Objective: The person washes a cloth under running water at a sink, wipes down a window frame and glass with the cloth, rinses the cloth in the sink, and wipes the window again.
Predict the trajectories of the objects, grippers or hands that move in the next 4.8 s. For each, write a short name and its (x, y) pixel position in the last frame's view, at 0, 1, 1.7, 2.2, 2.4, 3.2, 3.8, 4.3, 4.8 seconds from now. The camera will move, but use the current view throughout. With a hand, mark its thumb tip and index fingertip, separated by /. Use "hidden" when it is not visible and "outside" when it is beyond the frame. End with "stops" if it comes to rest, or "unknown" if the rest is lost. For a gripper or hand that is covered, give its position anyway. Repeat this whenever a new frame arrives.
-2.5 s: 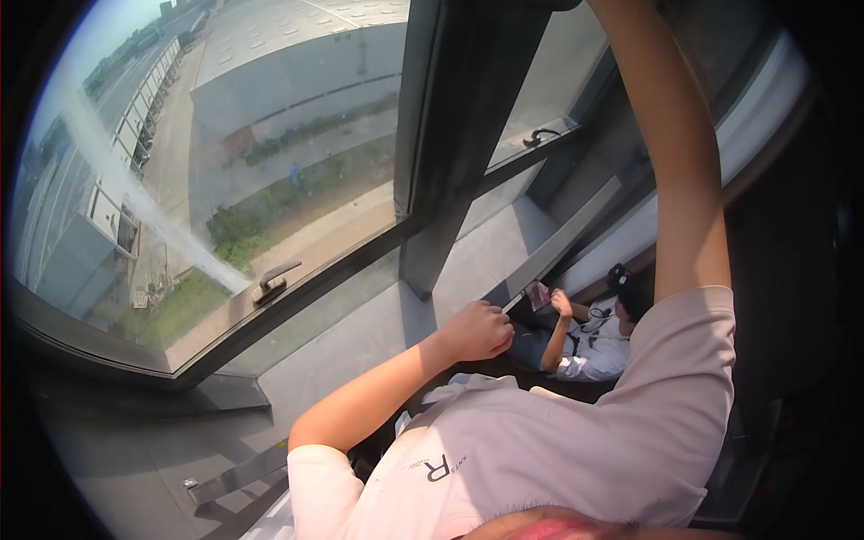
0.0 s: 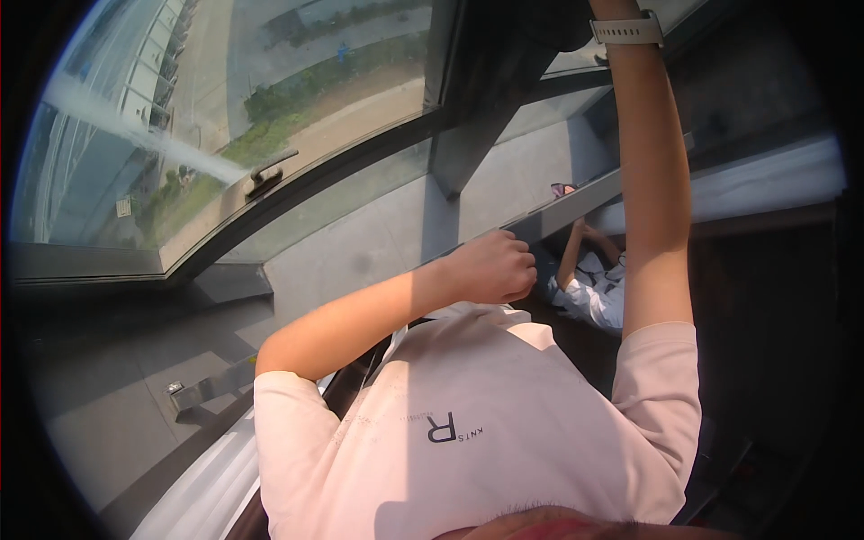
dark gray and green cloth: hidden (543, 106) (273, 185) (284, 177) (274, 182) (264, 192) (271, 174) (278, 166) (275, 167)
left hand: (535, 285)/(516, 281) (529, 312)/(519, 305) (520, 319)/(521, 312) (235, 240)/(232, 248) (247, 244)/(240, 250) (249, 261)/(240, 267) (257, 261)/(246, 267) (247, 253)/(238, 260) (249, 248)/(239, 257)

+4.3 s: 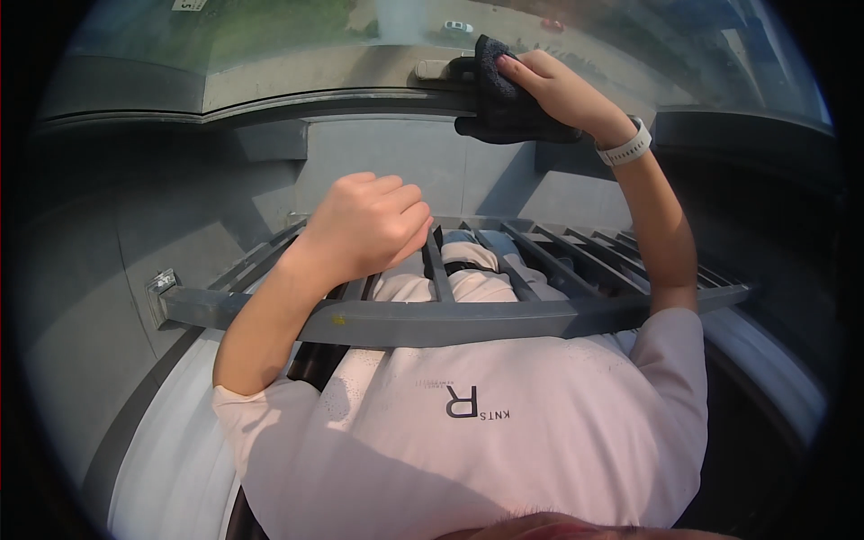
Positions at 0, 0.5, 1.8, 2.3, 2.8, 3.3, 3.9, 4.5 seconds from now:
dark gray and green cloth: (506, 100) (501, 97) (491, 102) (656, 175) (602, 107) (624, 116) (611, 97) (636, 116)
left hand: (420, 221)/(403, 228) (438, 220)/(419, 232) (423, 279)/(413, 289) (426, 263)/(405, 280) (431, 265)/(419, 283) (436, 261)/(420, 281) (475, 289)/(449, 300) (456, 274)/(436, 285)
right hand: (491, 61)/(509, 87) (497, 56)/(511, 78) (477, 51)/(491, 63) (681, 138)/(661, 138) (600, 145)/(603, 103) (624, 139)/(627, 115) (592, 106)/(605, 93) (630, 134)/(638, 116)

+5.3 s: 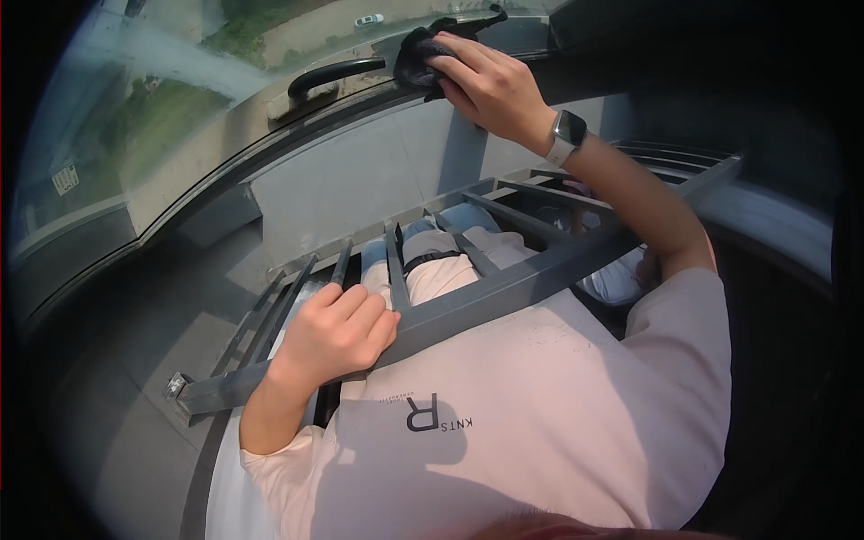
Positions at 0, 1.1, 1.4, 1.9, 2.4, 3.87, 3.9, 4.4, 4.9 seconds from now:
dark gray and green cloth: (429, 58) (651, 306) (647, 341) (634, 389) (603, 413) (614, 427) (614, 428) (625, 427) (627, 418)
left hand: (384, 307)/(364, 330) (407, 313)/(386, 320) (407, 298)/(390, 289) (635, 378)/(626, 379) (605, 384)/(603, 385) (638, 418)/(637, 420) (639, 418)/(638, 420) (646, 419)/(644, 420) (648, 409)/(645, 407)
right hand: (451, 69)/(443, 49) (683, 289)/(681, 303) (665, 332)/(671, 327) (639, 388)/(646, 385) (600, 418)/(606, 413) (613, 431)/(616, 426) (614, 432)/(617, 427) (626, 429)/(627, 424) (630, 418)/(631, 416)

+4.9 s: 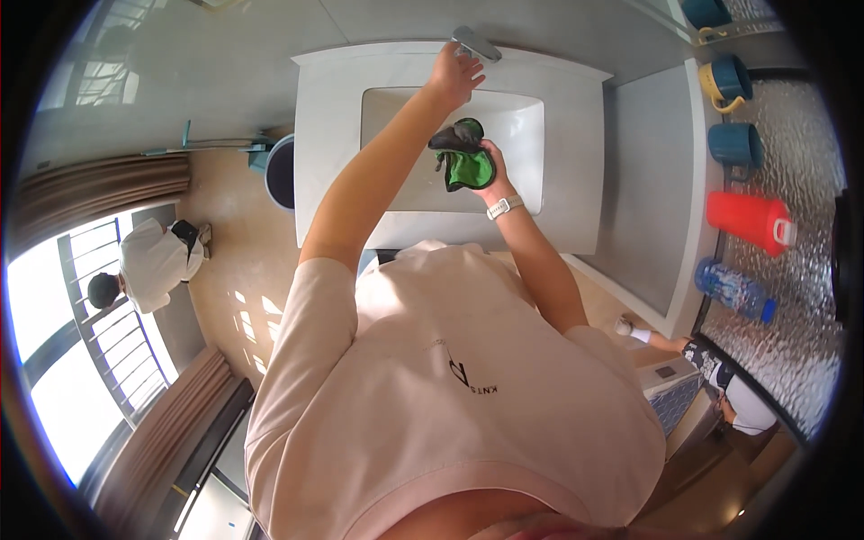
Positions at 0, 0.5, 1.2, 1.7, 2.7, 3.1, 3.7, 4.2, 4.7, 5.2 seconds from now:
dark gray and green cloth: (464, 154) (477, 137) (464, 124) (468, 126) (475, 118) (473, 125) (471, 134) (464, 122) (438, 96) (451, 119)
left hand: (457, 44)/(473, 53) (471, 37)/(507, 43) (417, 112)/(435, 115) (441, 103)/(467, 106) (466, 99)/(464, 87) (475, 108)/(469, 102) (460, 109)/(461, 119) (457, 97)/(460, 109) (476, 105)/(470, 101) (476, 108)/(468, 109)
right hand: (481, 139)/(462, 135) (492, 119)/(474, 119) (482, 106)/(467, 105) (487, 101)/(468, 99) (478, 93)/(459, 94) (464, 104)/(449, 104) (479, 121)/(472, 136) (480, 103)/(466, 104) (478, 99)/(447, 96) (467, 104)/(455, 107)

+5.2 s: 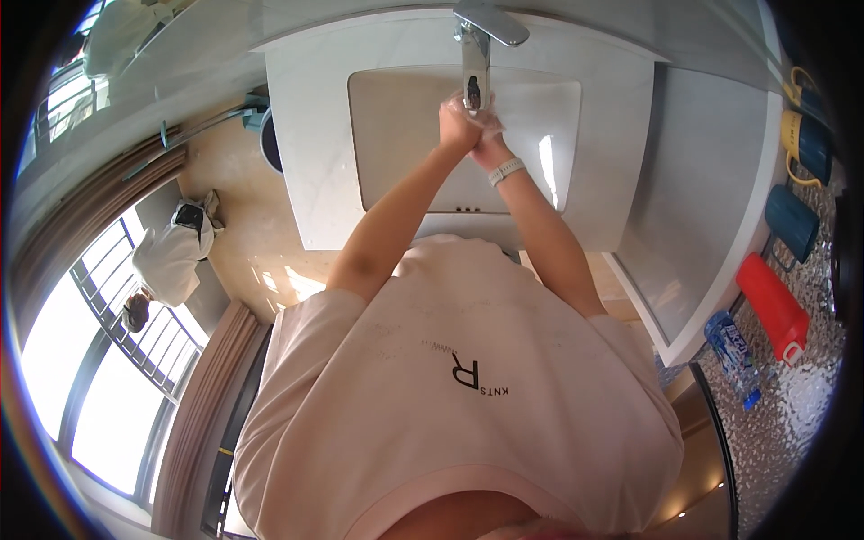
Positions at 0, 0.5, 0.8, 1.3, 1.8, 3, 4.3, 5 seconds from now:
dark gray and green cloth: (459, 118) (473, 136) (487, 129) (492, 133) (461, 128) hidden (478, 124) (487, 137)
left hand: (490, 109)/(480, 108) (460, 99)/(462, 105) (494, 111)/(461, 89) (446, 103)/(453, 98) (448, 106)/(459, 112) (481, 103)/(472, 99) (487, 132)/(462, 106) (480, 110)/(474, 104)
right hand: (479, 100)/(463, 103) (471, 115)/(464, 125) (479, 118)/(475, 114) (507, 109)/(483, 107) (512, 106)/(507, 89) (469, 98)/(458, 103) (494, 108)/(476, 108) (495, 111)/(472, 110)

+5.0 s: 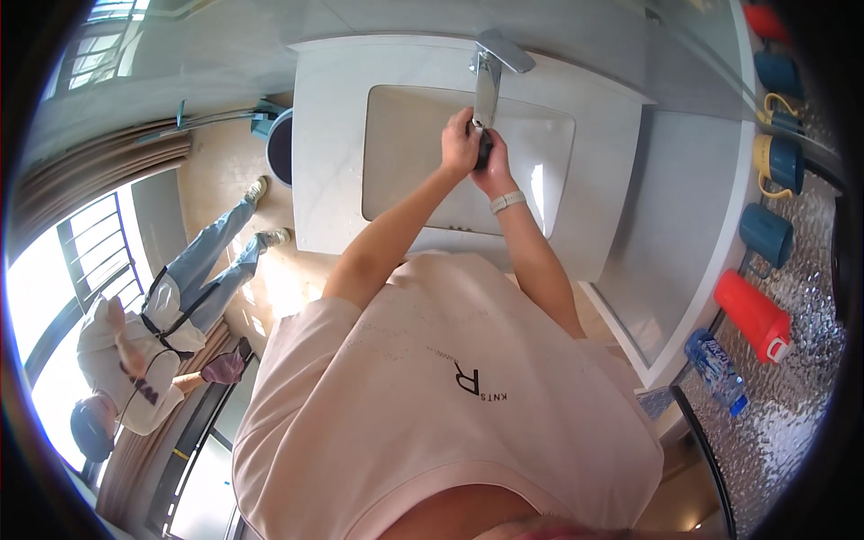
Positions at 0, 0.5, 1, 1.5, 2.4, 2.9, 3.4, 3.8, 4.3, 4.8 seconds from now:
dark gray and green cloth: (482, 148) (475, 154) (468, 159) (482, 150) (459, 157) (448, 160) (483, 148) (483, 156) (466, 120) (467, 125)
left hand: (479, 121)/(474, 117) (462, 122)/(458, 125) (458, 124)/(458, 133) (469, 117)/(477, 119) (472, 127)/(464, 125) (444, 130)/(452, 136) (473, 135)/(470, 129) (498, 137)/(489, 121) (475, 125)/(460, 102) (477, 125)/(471, 116)
right hand: (491, 127)/(470, 125) (464, 130)/(450, 139) (481, 148)/(465, 152) (506, 131)/(483, 125) (470, 125)/(455, 125) (457, 142)/(459, 157) (497, 133)/(480, 128) (486, 130)/(471, 127) (481, 117)/(468, 115) (474, 118)/(459, 117)

